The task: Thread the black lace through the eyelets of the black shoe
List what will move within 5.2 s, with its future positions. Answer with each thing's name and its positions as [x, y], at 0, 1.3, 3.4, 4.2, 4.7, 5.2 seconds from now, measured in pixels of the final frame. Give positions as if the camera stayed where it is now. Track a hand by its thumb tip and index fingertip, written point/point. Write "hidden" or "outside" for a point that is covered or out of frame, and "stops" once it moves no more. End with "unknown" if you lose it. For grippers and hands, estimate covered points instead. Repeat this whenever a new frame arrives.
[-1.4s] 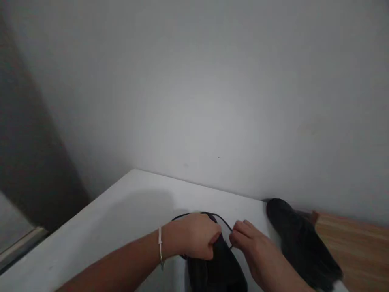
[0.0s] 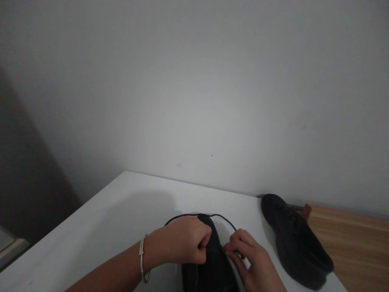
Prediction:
black shoelace: [224, 218] [215, 231] hidden hidden [213, 243] [213, 242]
black shoe: [211, 264] [206, 277] [215, 278] [214, 264] stops
left hand: [199, 256]/[200, 250] [209, 206]/[204, 199] [216, 275]/[211, 220] [255, 187]/[288, 168] [125, 167]/[131, 171] [151, 208]/[154, 213]
right hand: [229, 250]/[224, 259] [212, 218]/[212, 217] unknown

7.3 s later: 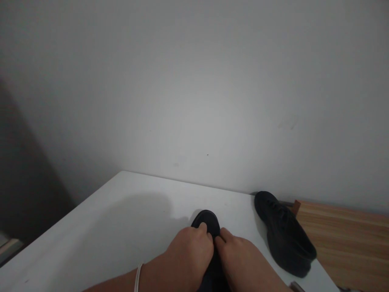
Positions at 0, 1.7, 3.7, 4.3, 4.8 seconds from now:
black shoelace: [214, 238] [218, 227] [214, 242] [220, 235] [213, 240]
black shoe: [213, 255] [205, 254] [205, 254] [208, 249] [214, 256]
left hand: [202, 261]/[204, 256] [241, 193]/[240, 194] [192, 250]/[193, 256] [202, 266]/[202, 251] [204, 259]/[204, 256]
right hand: [229, 252]/[214, 252] [224, 203]/[221, 199] unknown

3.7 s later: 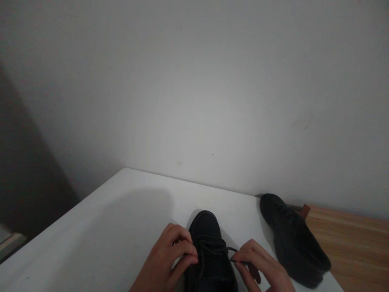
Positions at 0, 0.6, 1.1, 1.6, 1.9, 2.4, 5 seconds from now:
black shoelace: [218, 247] [224, 239] [217, 245] [221, 241] [237, 246] [235, 249] [215, 255]
black shoe: [210, 255] [214, 259] [219, 265] [214, 291] [214, 291] [214, 291] [206, 262]
left hand: [194, 255]/[195, 261] [205, 273]/[205, 256] [207, 265]/[207, 262] [217, 231]/[222, 241] [219, 205]/[222, 212] [249, 233]/[249, 247] [196, 263]/[194, 272]

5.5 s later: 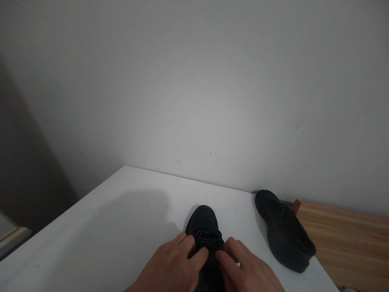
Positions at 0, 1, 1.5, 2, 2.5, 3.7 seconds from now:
black shoelace: [210, 239] [219, 235] [220, 243] [219, 240] [218, 240] [219, 243]
black shoe: [208, 250] [212, 271] stops
left hand: [191, 264]/[202, 260] [226, 247]/[227, 251] [215, 255]/[223, 257] [201, 247]/[201, 254] [218, 248]/[221, 257] [207, 246]/[218, 258]

